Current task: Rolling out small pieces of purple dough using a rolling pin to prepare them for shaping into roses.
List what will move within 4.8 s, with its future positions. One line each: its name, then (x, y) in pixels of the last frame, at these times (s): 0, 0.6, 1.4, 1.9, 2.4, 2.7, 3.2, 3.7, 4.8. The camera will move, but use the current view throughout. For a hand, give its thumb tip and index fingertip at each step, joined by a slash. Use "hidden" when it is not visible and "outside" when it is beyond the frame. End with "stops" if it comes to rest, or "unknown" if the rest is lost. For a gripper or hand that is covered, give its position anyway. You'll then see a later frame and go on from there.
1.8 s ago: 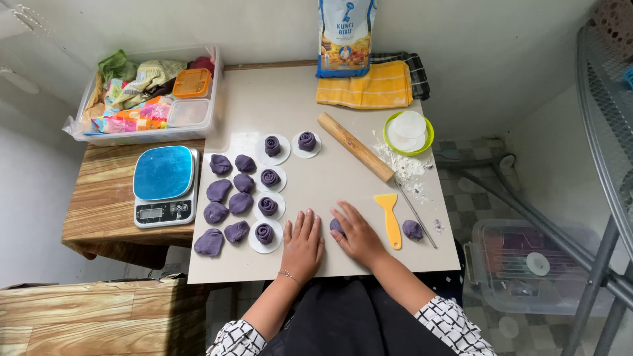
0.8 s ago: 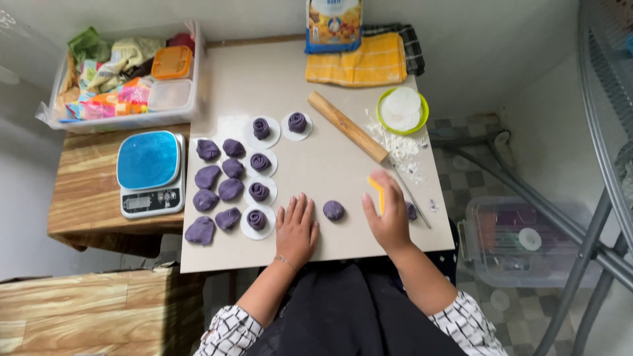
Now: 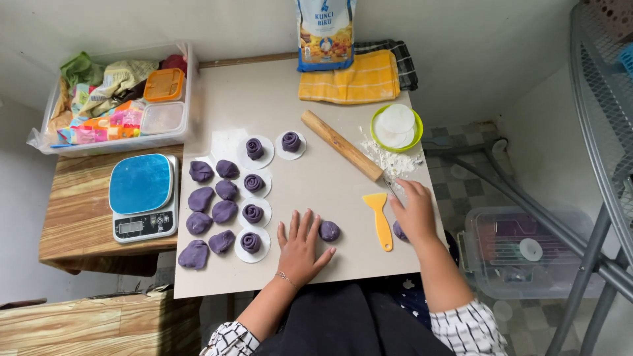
left hand: (336, 249)/(319, 218) (331, 245)/(316, 217) (329, 244)/(319, 219) (321, 239)/(318, 221) (311, 237)/(311, 220) (311, 237)/(311, 220) (309, 238)/(311, 221) (320, 241)/(317, 222) (321, 240)/(318, 220)
right hand: (390, 197)/(396, 181) (360, 186)/(362, 170) (343, 229)/(345, 211) (333, 244)/(327, 227) (322, 243)/(315, 224) (327, 243)/(329, 215) (327, 240)/(332, 214) (331, 240)/(335, 213) (350, 173)/(359, 154)

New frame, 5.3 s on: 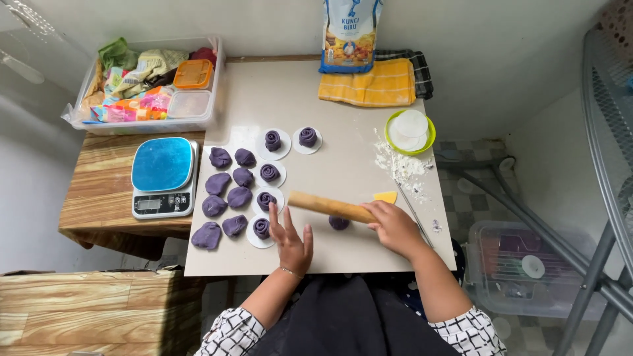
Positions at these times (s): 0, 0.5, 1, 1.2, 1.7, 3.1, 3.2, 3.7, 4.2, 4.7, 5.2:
wooden rolling pin: (339, 209) (343, 217) (339, 213) (340, 216) (339, 231) (339, 216) (339, 218) (339, 230) stops
left hand: (308, 227)/(286, 206) (319, 203)/(315, 198) (318, 196)/(315, 181) (320, 201)/(317, 187) (321, 230)/(314, 208) (320, 203)/(313, 185) (320, 206)/(313, 187) (321, 226)/(314, 205) (321, 233)/(313, 211) stops
right hand: (369, 225)/(361, 206) (360, 200)/(361, 193) (357, 192)/(364, 170) (360, 198)/(364, 177) (359, 225)/(360, 203) (359, 199)/(364, 179) (359, 202)/(363, 182) (359, 223)/(361, 201) unknown

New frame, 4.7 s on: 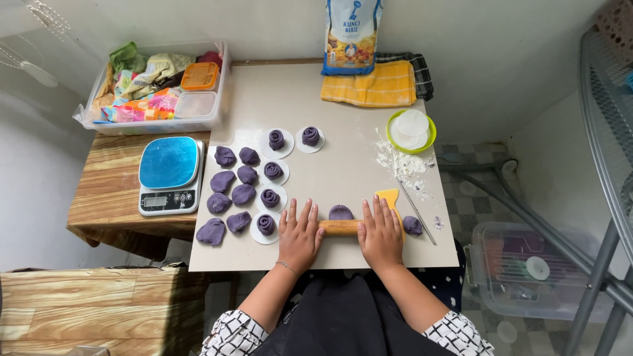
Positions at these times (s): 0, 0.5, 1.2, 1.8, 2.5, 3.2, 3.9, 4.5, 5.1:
wooden rolling pin: (340, 227) (341, 226) (341, 208) (340, 204) (341, 224) (341, 211) (339, 201) (339, 199) (340, 207)
left hand: (324, 230)/(316, 207) (325, 228)/(316, 205) (321, 190)/(314, 172) (320, 188)/(314, 171) (325, 226)/(317, 205) (326, 203)/(317, 184) (322, 182)/(315, 167) (322, 179)/(315, 162) (322, 196)/(316, 179)
right hand: (360, 225)/(364, 202) (361, 223)/(365, 201) (361, 187)/(365, 165) (359, 184)/(363, 162) (360, 222)/(364, 199) (359, 195)/(363, 174) (358, 177)/(361, 156) unknown

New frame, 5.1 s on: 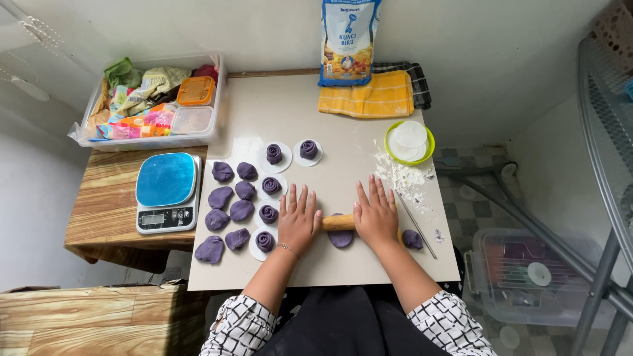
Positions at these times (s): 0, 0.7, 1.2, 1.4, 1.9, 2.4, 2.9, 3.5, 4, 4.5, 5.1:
wooden rolling pin: (338, 222) (339, 240) (339, 231) (340, 219) (339, 215) (339, 223) (339, 237) (339, 217) (338, 212) (338, 223) (337, 229)
left hand: (320, 212)/(314, 194) (324, 249)/(317, 223) (326, 228)/(315, 205) (324, 205)/(314, 188) (322, 197)/(313, 182) (323, 217)/(315, 197) (324, 250)/(315, 223) (324, 208)/(314, 189) (323, 196)/(312, 180) (325, 229)/(314, 205) (324, 240)/(316, 216)
right hand: (357, 205)/(358, 183) (357, 240)/(359, 216) (357, 219)/(359, 199) (358, 200)/(361, 179) (357, 195)/(361, 173) (358, 211)/(361, 189) (358, 240)/(361, 216) (359, 199)/(364, 179) (356, 193)/(362, 170) (358, 216)/(362, 194) (356, 225)/(359, 206)

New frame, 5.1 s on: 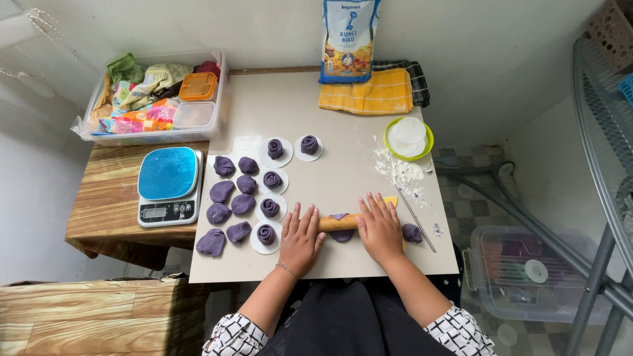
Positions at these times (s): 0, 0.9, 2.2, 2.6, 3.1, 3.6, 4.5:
right hand: (357, 219)/(360, 201) (333, 220)/(334, 219) (335, 212)/(342, 202) (338, 216)/(343, 202) (333, 206)/(343, 199) (364, 206)/(363, 200) (363, 224)/(365, 204)

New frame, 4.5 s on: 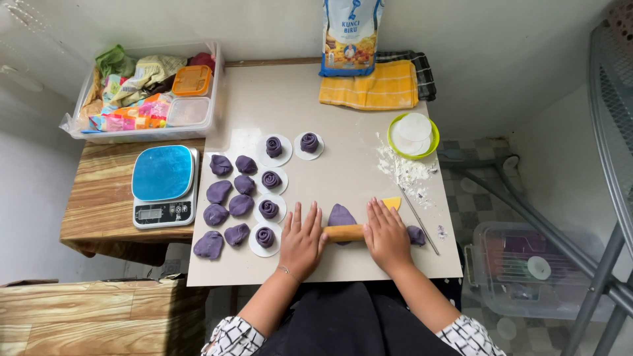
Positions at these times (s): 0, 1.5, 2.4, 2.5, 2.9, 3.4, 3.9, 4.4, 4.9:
wooden rolling pin: (344, 233) (346, 248) (345, 219) (345, 217) (344, 235) (345, 224) (345, 213) (343, 230) (344, 207)
left hand: (327, 233)/(320, 209) (327, 265)/(319, 236) (329, 203)/(317, 186) (328, 199)/(316, 183) (330, 237)/(319, 213) (330, 214)/(319, 193) (329, 194)/(316, 176) (330, 232)/(318, 207) (328, 187)/(314, 169)
right hand: (365, 226)/(366, 205) (366, 257)/(374, 232) (366, 197)/(375, 178) (365, 193)/(374, 175) (366, 231)/(373, 209) (366, 207)/(376, 186) (363, 191)/(373, 169) (364, 224)/(372, 202) (364, 186)/(373, 165)

